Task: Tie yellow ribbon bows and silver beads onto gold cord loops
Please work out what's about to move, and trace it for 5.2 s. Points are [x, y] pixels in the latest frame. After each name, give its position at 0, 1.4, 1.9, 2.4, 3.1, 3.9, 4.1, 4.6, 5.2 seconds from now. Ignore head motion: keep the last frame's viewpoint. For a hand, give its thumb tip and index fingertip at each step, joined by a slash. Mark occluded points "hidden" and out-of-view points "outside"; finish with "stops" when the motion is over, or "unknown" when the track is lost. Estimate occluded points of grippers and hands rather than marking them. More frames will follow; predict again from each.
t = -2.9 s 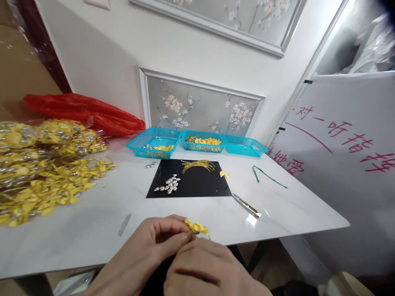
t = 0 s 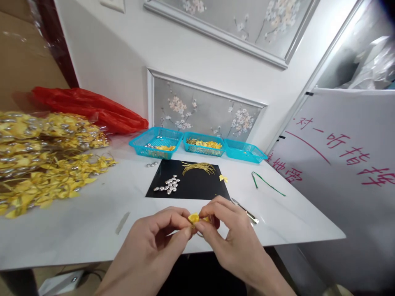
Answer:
yellow bow with silver bead on gold cord loop: [195, 220] [199, 213] [199, 213] [198, 213] [211, 215] [208, 212] [212, 206] [225, 194] [215, 189]
metal thread snips: [247, 213] [247, 213] [247, 213] [247, 213] [241, 201] [214, 224] [218, 215] [228, 198] [235, 201]
right hand: [200, 222]/[201, 230] [201, 201]/[197, 177] [221, 191]/[219, 160] [225, 201]/[215, 178] [249, 205]/[242, 206] [224, 234]/[211, 229] [226, 223]/[213, 219] [234, 201]/[223, 210] [239, 206]/[235, 200]

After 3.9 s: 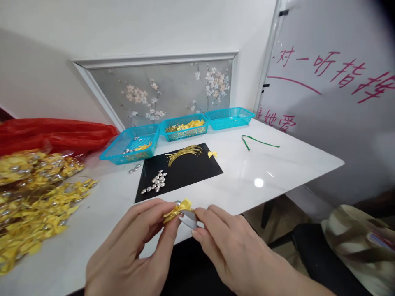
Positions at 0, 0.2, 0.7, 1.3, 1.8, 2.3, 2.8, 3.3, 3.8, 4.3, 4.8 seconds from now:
yellow bow with silver bead on gold cord loop: [178, 210] [185, 200] [205, 177] [195, 176] [187, 185] [189, 196] [165, 220] [161, 231] [161, 232] [160, 237] [157, 237]
metal thread snips: [189, 220] [195, 206] [209, 180] [224, 178] [235, 188] stops
left hand: [174, 218]/[172, 211] [182, 206]/[179, 199] [204, 178]/[199, 176] [194, 177]/[185, 175] [186, 184]/[175, 180] [188, 197]/[177, 184] [131, 223]/[150, 209] [158, 237]/[157, 225] [159, 232]/[163, 227] [164, 233]/[165, 245] [154, 237]/[155, 237]
right hand: [196, 230]/[189, 224] [201, 214]/[193, 211] [214, 182]/[207, 195] [228, 180]/[224, 176] [209, 184]/[202, 189] [195, 189]/[197, 198] [187, 204]/[178, 219] [176, 220]/[165, 222] [172, 229]/[161, 239] [180, 226]/[167, 242] [172, 236]/[158, 242]

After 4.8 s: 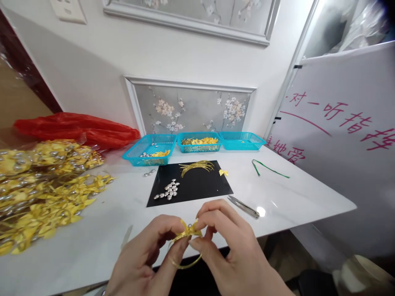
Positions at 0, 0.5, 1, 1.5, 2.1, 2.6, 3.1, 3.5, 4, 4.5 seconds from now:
yellow bow with silver bead on gold cord loop: [188, 235] [190, 237] [188, 227] [190, 229] [182, 242] [179, 227] [181, 236] [168, 244] [125, 267] hidden
left hand: [183, 235]/[184, 235] [184, 240]/[188, 241] [187, 233]/[184, 230] [186, 236]/[178, 218] [187, 238]/[183, 234] [160, 229]/[171, 228] [177, 230]/[183, 233] [155, 237]/[165, 244] [116, 258]/[121, 276] [100, 218]/[97, 213]
right hand: [201, 237]/[194, 237] [201, 233]/[196, 248] [202, 237]/[197, 221] [199, 229]/[199, 232] [198, 219]/[186, 211] [190, 221]/[193, 232] [178, 226]/[181, 240] [169, 230]/[174, 245] [147, 242]/[149, 240] [155, 244]/[155, 253]

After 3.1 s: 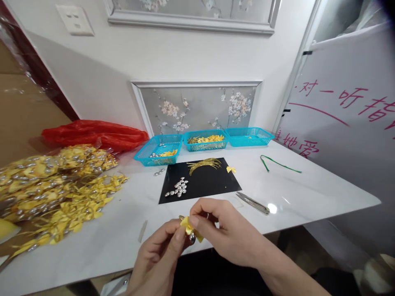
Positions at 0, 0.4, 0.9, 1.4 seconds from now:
yellow bow with silver bead on gold cord loop: [191, 229] [180, 236] [143, 257] hidden
left hand: [187, 224]/[193, 226] [168, 230]/[177, 237] [134, 248]/[140, 264] [118, 214]/[115, 209]
right hand: [188, 219]/[191, 232] [180, 223]/[185, 238] [161, 235]/[163, 234] [168, 237]/[168, 245]

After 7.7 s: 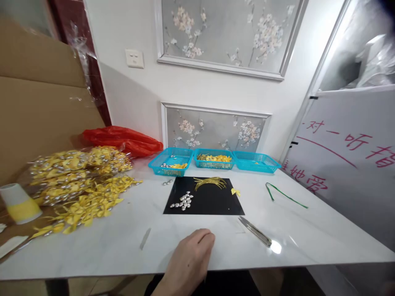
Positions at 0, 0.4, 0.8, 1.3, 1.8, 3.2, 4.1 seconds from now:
metal thread snips: [256, 232] [256, 232] [256, 232] [256, 232] [260, 217] [261, 222] [261, 222]
left hand: [213, 241]/[216, 242] [202, 238]/[211, 249] [204, 237]/[211, 248] [217, 236]/[217, 236] [212, 236]/[214, 231] [198, 221]/[196, 239] [193, 220]/[191, 228]

